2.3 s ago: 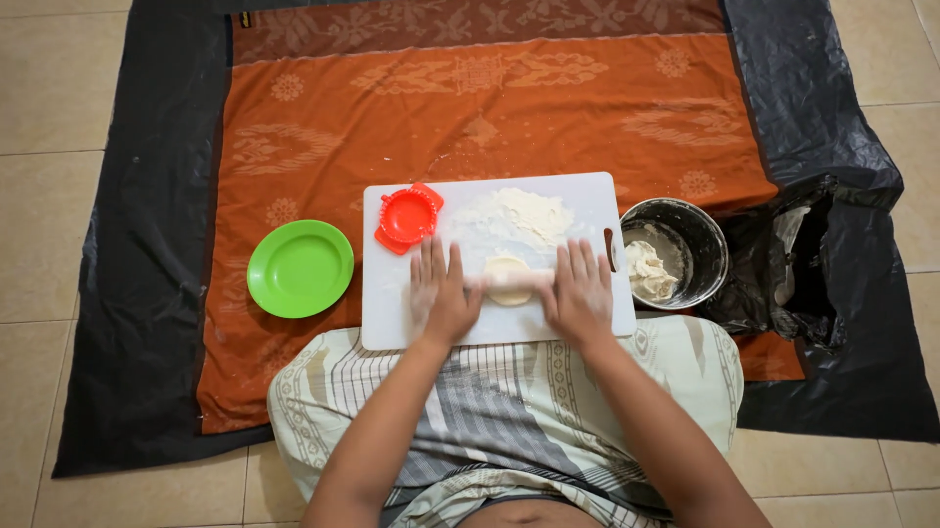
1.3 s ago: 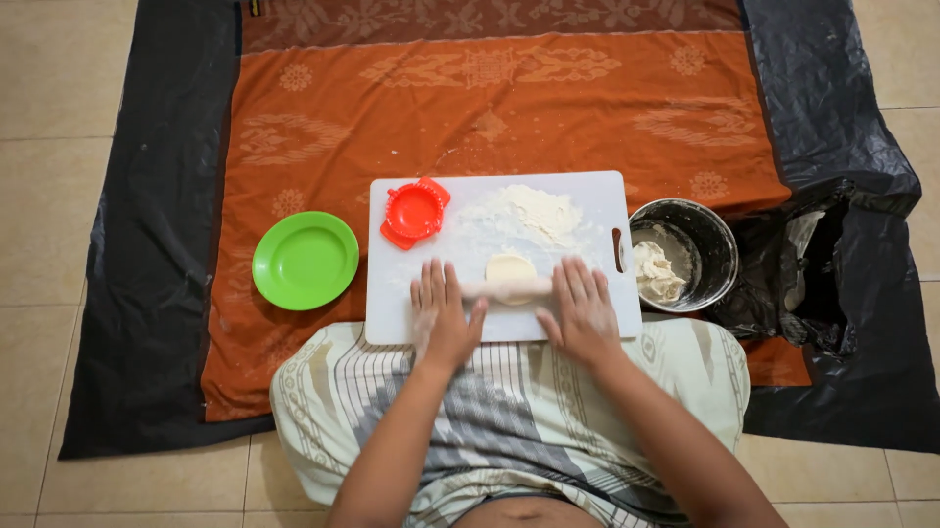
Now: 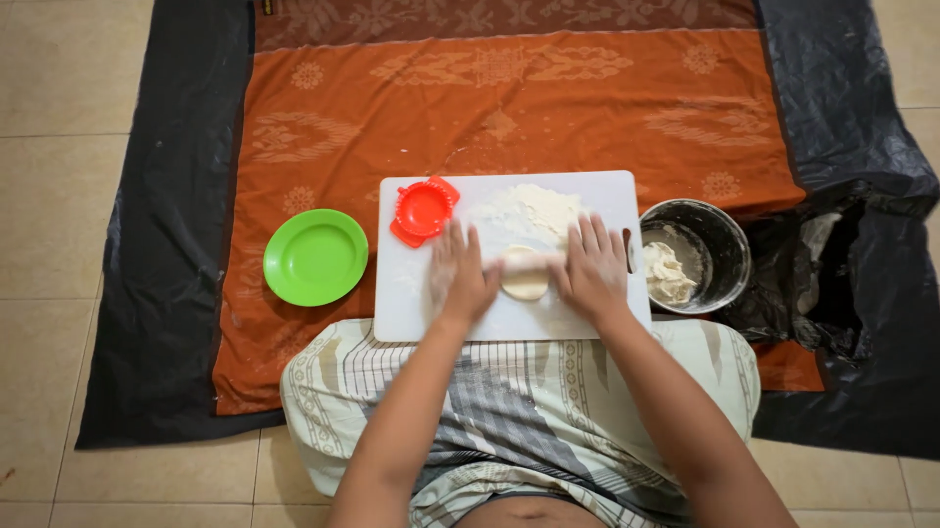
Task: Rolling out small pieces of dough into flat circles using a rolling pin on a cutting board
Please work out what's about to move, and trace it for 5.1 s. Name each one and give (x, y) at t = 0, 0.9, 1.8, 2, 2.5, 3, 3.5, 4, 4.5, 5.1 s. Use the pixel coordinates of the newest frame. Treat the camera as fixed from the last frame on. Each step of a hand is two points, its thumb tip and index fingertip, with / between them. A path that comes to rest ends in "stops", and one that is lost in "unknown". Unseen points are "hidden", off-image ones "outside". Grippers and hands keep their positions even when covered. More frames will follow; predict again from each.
wooden rolling pin: (526, 261) (531, 275) (561, 237) (561, 239) (520, 295) (513, 261) (516, 267) (516, 289) (517, 254) (536, 258)
left hand: (502, 262)/(472, 227) (508, 305)/(482, 261) (519, 255)/(519, 262) (496, 269)/(506, 272) (498, 274)/(474, 243) (485, 214)/(462, 194) (499, 240)/(465, 207) (494, 279)/(463, 248) (496, 225)/(467, 191) (522, 328)/(523, 308)
right hand: (546, 262)/(572, 226) (557, 284)/(576, 254) (593, 275)/(611, 259) (593, 277)/(612, 261) (551, 312)/(562, 286) (538, 230)/(556, 204) (537, 235)/(555, 199) (534, 291)/(559, 248) (539, 215)/(565, 182) (577, 283)/(583, 262)

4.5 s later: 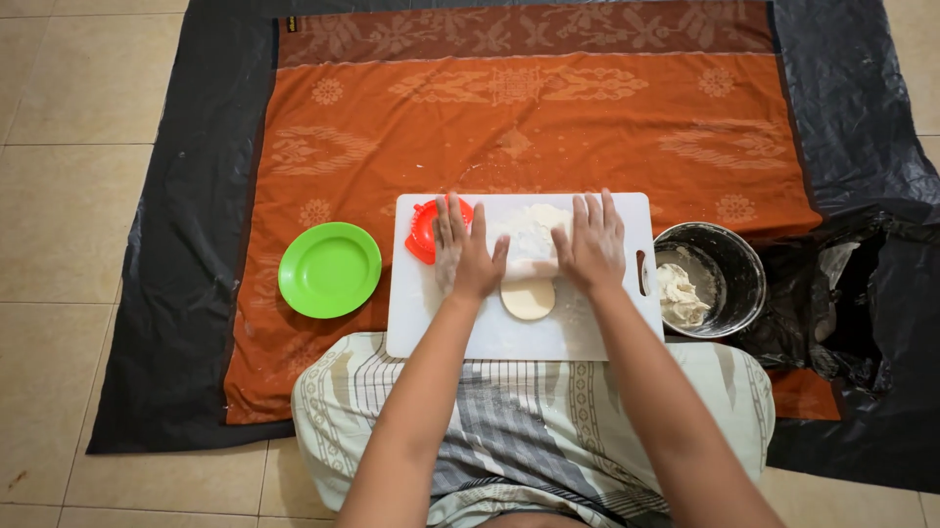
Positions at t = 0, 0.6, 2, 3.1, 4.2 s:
wooden rolling pin: (529, 268) (547, 272) (583, 248) stops
flat round piece of dough: (527, 293) (527, 302) (511, 313) (468, 308) (468, 308)
left hand: (508, 239)/(479, 206) (533, 343)/(534, 323) (487, 308)/(479, 290) (577, 342)/(526, 300) (580, 304)/(531, 267)
right hand: (551, 230)/(577, 197) (588, 298)/(595, 277) (611, 286)/(633, 273) stops

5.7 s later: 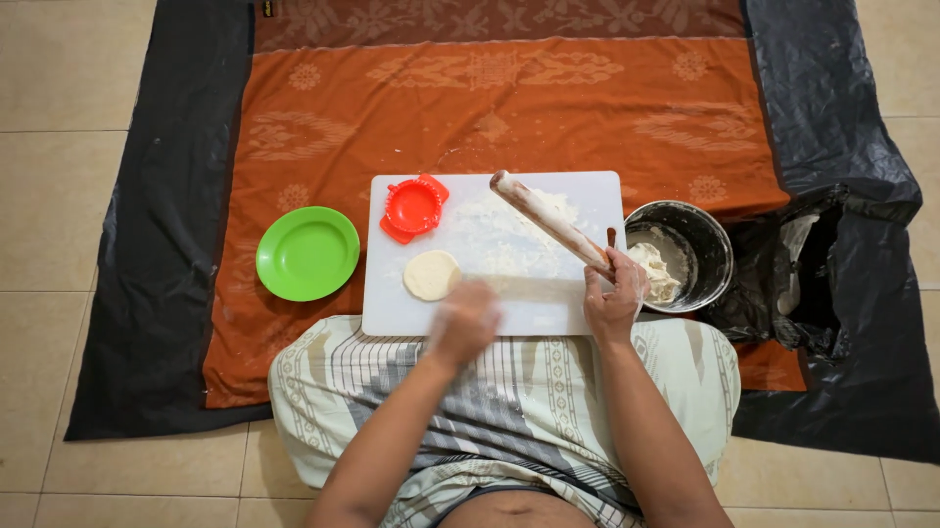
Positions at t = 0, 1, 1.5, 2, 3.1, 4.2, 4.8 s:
wooden rolling pin: (560, 229) (552, 228) (516, 297) (518, 262) (517, 272) (516, 248) (531, 262)
flat round piece of dough: (432, 276) (511, 276) (508, 280) (512, 273) (510, 257) (516, 268) (516, 268)
left hand: (497, 308)/(492, 301) (536, 336)/(517, 293) (511, 294)/(494, 261) (494, 223)/(469, 196) (503, 263)/(476, 228) (494, 217)/(468, 181) (530, 316)/(530, 300)
right hand: (585, 266)/(608, 251) (580, 265)/(602, 248) (558, 311)/(559, 288) (543, 234)/(561, 216) (550, 257)/(561, 231) (544, 209)/(561, 192) (571, 284)/(578, 262)

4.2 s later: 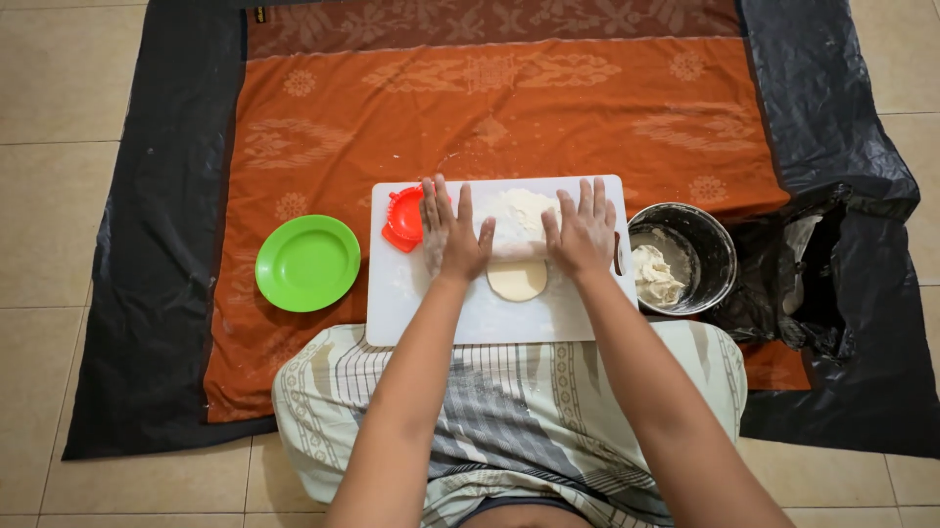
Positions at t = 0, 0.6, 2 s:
wooden rolling pin: (515, 251) (530, 264) (510, 303)
flat round piece of dough: (517, 273) (514, 272) (507, 294)
left hand: (493, 220)/(466, 185) (530, 319)/(531, 304) (490, 287)/(470, 253)
right hand: (543, 212)/(559, 194) (571, 286)/(578, 264) (542, 313)/(558, 299)

